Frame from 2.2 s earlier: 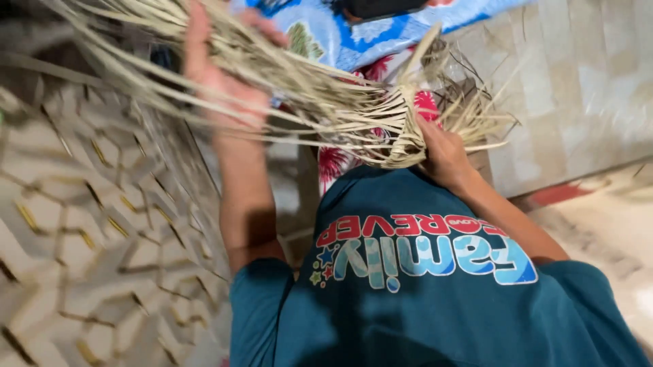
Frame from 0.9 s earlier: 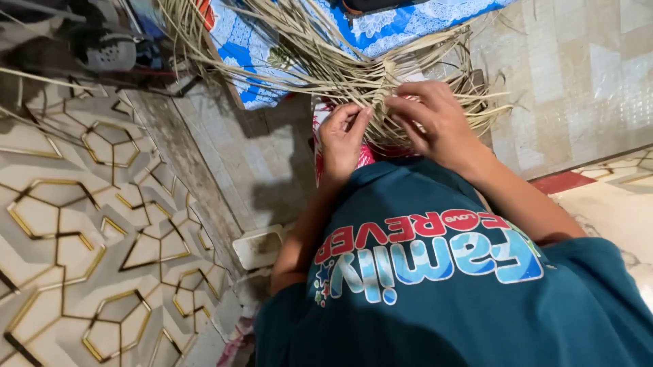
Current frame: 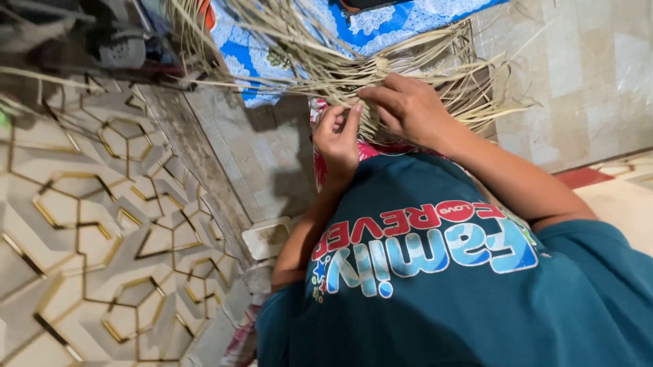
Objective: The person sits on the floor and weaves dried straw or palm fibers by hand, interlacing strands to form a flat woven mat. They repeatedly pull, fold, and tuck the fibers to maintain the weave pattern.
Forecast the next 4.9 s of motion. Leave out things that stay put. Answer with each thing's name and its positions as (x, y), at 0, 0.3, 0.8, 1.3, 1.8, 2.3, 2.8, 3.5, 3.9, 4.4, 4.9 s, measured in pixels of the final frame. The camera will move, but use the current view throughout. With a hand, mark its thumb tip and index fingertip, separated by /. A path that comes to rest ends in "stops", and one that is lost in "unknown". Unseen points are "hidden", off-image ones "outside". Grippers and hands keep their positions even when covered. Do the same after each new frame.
partly woven bundle of dried palm strips: (374, 84) (377, 85) (381, 92) (382, 89) (385, 98) (385, 105) (390, 102) (392, 98) (383, 96) stops
left hand: (361, 107)/(352, 106) (357, 108)/(358, 107) (373, 114)/(370, 110) (360, 131)/(361, 144) (365, 115)/(365, 111) (364, 130)/(365, 125) (373, 127)/(372, 124) (382, 122)/(386, 126) (377, 123)/(380, 127) (385, 124)/(386, 128) (387, 119)/(382, 121)
right hand: (374, 100)/(362, 95) (366, 102)/(357, 90) (354, 118)/(366, 116) (325, 122)/(312, 127) (395, 118)/(402, 132) (398, 132)/(399, 116) (386, 138)/(393, 134) (456, 108)/(427, 136) (389, 128)/(379, 116) (380, 123)/(375, 112) (382, 121)/(379, 116)

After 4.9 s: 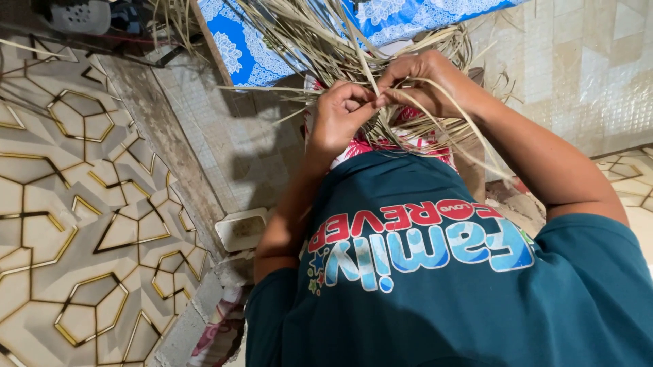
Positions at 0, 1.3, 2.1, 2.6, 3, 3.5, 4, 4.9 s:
partly woven bundle of dried palm strips: (380, 82) (384, 88) (393, 85) (385, 85) (394, 86) (406, 85) (401, 94) (399, 88)
left hand: (380, 105)/(375, 106) (376, 112)/(374, 110) (373, 116)/(374, 127) (383, 118)/(378, 133) (389, 118)/(386, 129) (403, 111)/(401, 104) (366, 63)/(380, 54) (396, 126)/(377, 120)
right hand: (379, 106)/(375, 101) (378, 87)/(374, 88) (392, 110)/(386, 109) (383, 94)/(379, 80) (412, 95)/(405, 98) (405, 138)/(409, 126) (394, 159)/(394, 157) (432, 149)/(427, 158)

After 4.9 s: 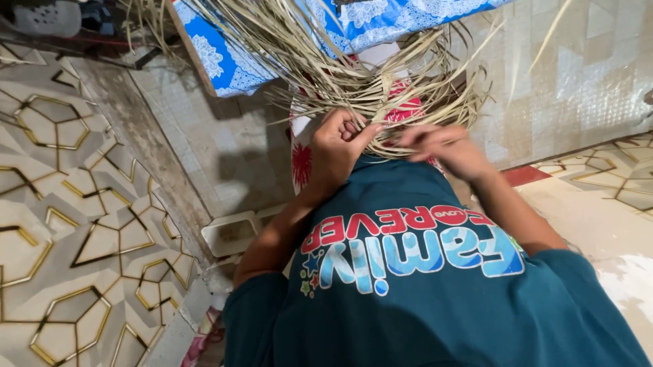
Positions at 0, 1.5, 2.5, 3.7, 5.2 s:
partly woven bundle of dried palm strips: (384, 90) (372, 83) (378, 85) (382, 77) (372, 80)
left hand: (381, 128)/(363, 122) (372, 110)/(365, 107) (362, 126)/(359, 127) (366, 110)/(368, 110) (369, 105)/(365, 103)
right hand: (417, 150)/(413, 159) (364, 113)/(371, 110) (405, 95)/(408, 112) (409, 127)/(404, 135) (362, 101)/(362, 97)

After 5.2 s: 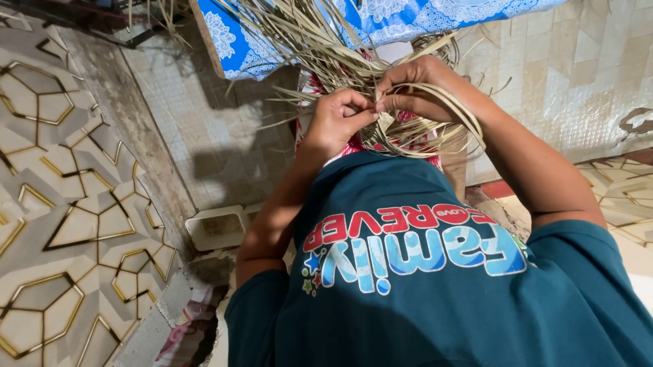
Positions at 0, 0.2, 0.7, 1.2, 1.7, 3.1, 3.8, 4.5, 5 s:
partly woven bundle of dried palm strips: (384, 90) (380, 89) (391, 91) (384, 88) (379, 90) (390, 101) (401, 100) (391, 100) (387, 92)
left hand: (378, 114)/(374, 112) (375, 113)/(382, 117) (375, 121)/(380, 114) (374, 120)/(377, 122) (370, 122)/(370, 124) (369, 126)/(372, 130) (382, 122)/(375, 121) (365, 89)/(372, 86) outside/(244, 1)
right hand: (374, 110)/(373, 106) (371, 107)/(371, 105) (386, 134)/(386, 130) (373, 102)/(373, 100) (374, 111)/(376, 117) unknown

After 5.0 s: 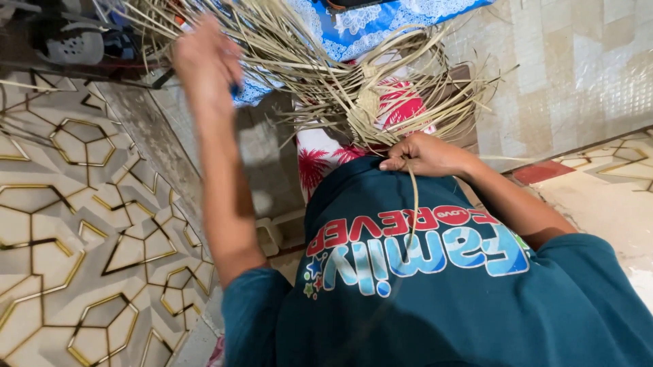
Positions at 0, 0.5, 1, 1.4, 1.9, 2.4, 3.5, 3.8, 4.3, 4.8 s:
left hand: (213, 35)/(220, 38) (373, 119)/(350, 132) (370, 116)/(357, 109) (373, 120)/(365, 112) (371, 125)/(351, 119) (368, 108)/(366, 116) (339, 136)/(341, 120) (354, 131)/(354, 129) stops
right hand: (382, 168)/(409, 172) (445, 140)/(441, 153) (449, 84)/(441, 75) (373, 97)/(366, 102) (367, 119)/(364, 118) (347, 107)/(350, 114) (375, 132)/(384, 146) (365, 148)/(367, 152) (363, 131)/(365, 144) (367, 136)/(365, 141)

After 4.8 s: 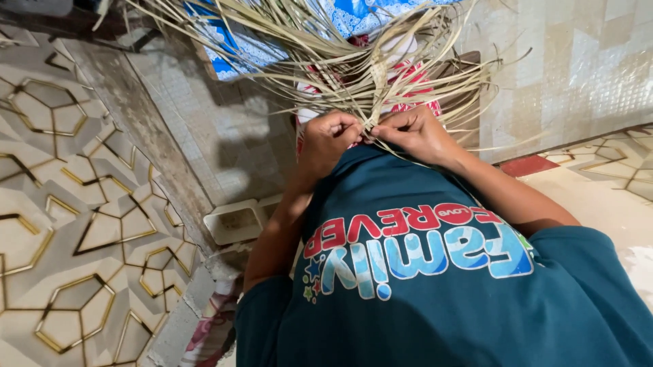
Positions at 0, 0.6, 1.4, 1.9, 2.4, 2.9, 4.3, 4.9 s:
partly woven bundle of dried palm strips: (379, 90) (381, 79) (374, 74) (375, 78) (391, 81) (379, 79) (374, 81) (367, 85)
left hand: (360, 128)/(362, 125) (369, 120)/(371, 116) (364, 110)/(367, 113) (372, 121)/(375, 115) (373, 111)/(378, 112) (368, 121)/(371, 123) (364, 118)/(359, 121) (356, 120)/(356, 138)
right hand: (372, 135)/(369, 140) (378, 126)/(369, 119) (371, 113)/(369, 111) (372, 103)/(372, 106) (390, 136)/(380, 122) (359, 97)/(367, 85) (369, 132)/(368, 134) (347, 113)/(350, 102)

